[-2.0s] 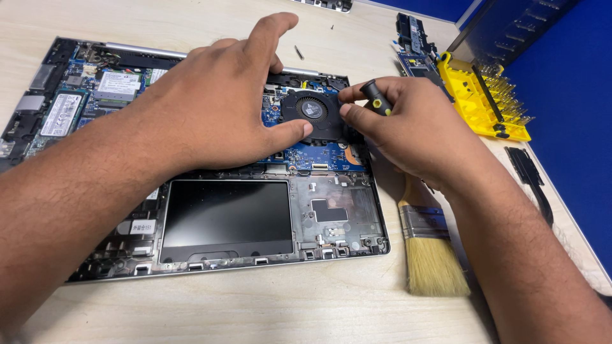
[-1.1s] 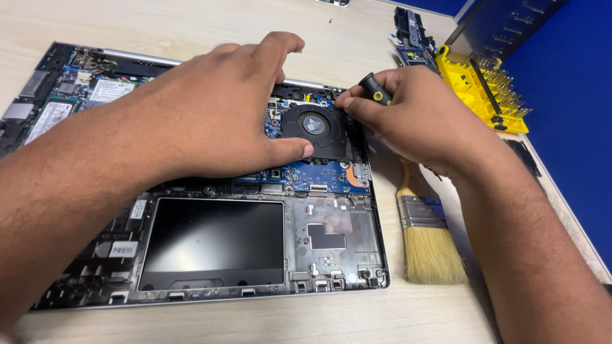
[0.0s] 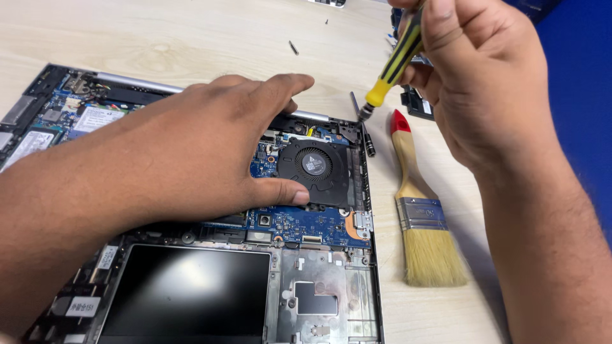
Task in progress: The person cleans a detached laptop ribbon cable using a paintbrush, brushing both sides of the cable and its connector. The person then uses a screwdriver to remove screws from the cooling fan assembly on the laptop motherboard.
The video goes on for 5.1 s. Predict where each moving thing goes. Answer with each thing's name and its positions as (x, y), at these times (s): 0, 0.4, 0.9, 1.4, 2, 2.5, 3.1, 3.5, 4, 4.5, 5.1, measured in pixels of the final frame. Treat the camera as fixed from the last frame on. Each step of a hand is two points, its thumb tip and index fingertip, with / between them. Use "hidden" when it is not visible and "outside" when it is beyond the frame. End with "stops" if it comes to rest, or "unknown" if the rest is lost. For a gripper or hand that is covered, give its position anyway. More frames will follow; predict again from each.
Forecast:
yellow and black screwdriver: (394, 67) (386, 69) (381, 74) (384, 74) (376, 72) (382, 70) (378, 67) (378, 78) (369, 70) (371, 67) (376, 67)
left hand: (297, 198)/(294, 78) (303, 200)/(294, 133) stops
right hand: (433, 3)/(405, 19) (407, 31)/(429, 4) (396, 35)/(420, 11) (392, 37)/(424, 11) (363, 54)/(407, 15) (369, 64)/(420, 14) (369, 76)/(411, 14) (373, 56)/(411, 10) (381, 59)/(398, 5) (371, 57)/outside (387, 55)/outside

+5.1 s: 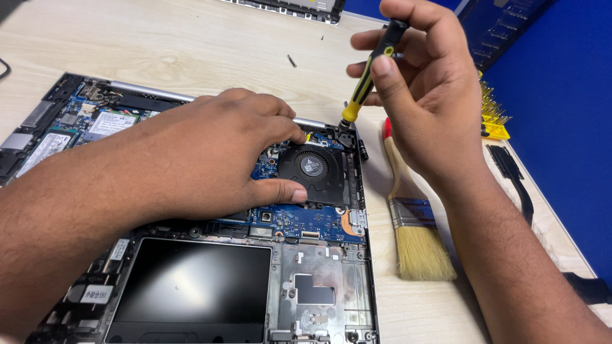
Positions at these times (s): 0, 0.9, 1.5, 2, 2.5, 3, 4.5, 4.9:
yellow and black screwdriver: (367, 76) (366, 82) (364, 75) (379, 65) (372, 81) (365, 82) (352, 120) (348, 124)
left hand: (300, 198)/(291, 139) (300, 198)/(289, 139) (301, 199)/(292, 138) (300, 199)/(291, 139) (297, 129)/(286, 124) (297, 133)/(286, 127) (291, 139)/(281, 133) (293, 136)/(283, 126)
right hand: (376, 66)/(392, 13) (362, 63)/(392, 11) (379, 66)/(396, 7) (377, 58)/outside (391, 52)/(412, 26) (385, 53)/(403, 31) (313, 123)/(318, 129) (309, 132)/(315, 129)

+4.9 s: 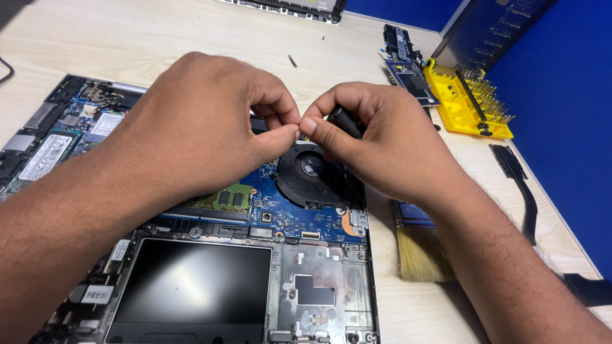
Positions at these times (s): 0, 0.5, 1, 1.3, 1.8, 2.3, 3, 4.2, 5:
yellow and black screwdriver: (345, 121) (343, 121) (344, 124) (341, 130) (339, 134) (335, 134) (342, 127) (381, 93) (370, 84)
left hand: (290, 134)/(280, 125) (291, 132)/(281, 121) (288, 131)/(282, 120) (285, 137)/(277, 132) (292, 139)/(281, 132) (285, 134)/(271, 133) (220, 31)/(215, 33) (263, 138)/(258, 123) (281, 201)/(275, 153)
right hand: (306, 130)/(312, 127) (308, 127)/(311, 130) (307, 128)/(309, 131) (306, 136)/(309, 135) (303, 143)/(307, 136) (306, 144)/(305, 136) (312, 131)/(313, 129) (382, 53)/(380, 25) (378, 47)/(406, 18)

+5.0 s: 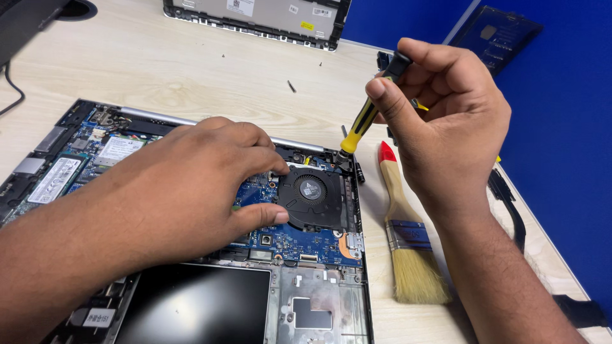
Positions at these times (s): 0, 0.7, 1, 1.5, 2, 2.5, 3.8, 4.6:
yellow and black screwdriver: (367, 113) (373, 148) (358, 162) (316, 153) (305, 149) (302, 149) (297, 151) (295, 152)
left hand: (281, 223)/(275, 175) (250, 171)/(252, 146) (240, 174)/(237, 147) (245, 178)/(239, 151) (246, 178)/(238, 151) (245, 181)/(237, 150) stops
right hand: (374, 80)/(400, 54) (345, 176)/(340, 146) (316, 205)/(317, 162) (282, 174)/(287, 163) (277, 177)/(282, 166) (277, 179)/(284, 167) (277, 183)/(277, 169) (275, 183)/(278, 169)

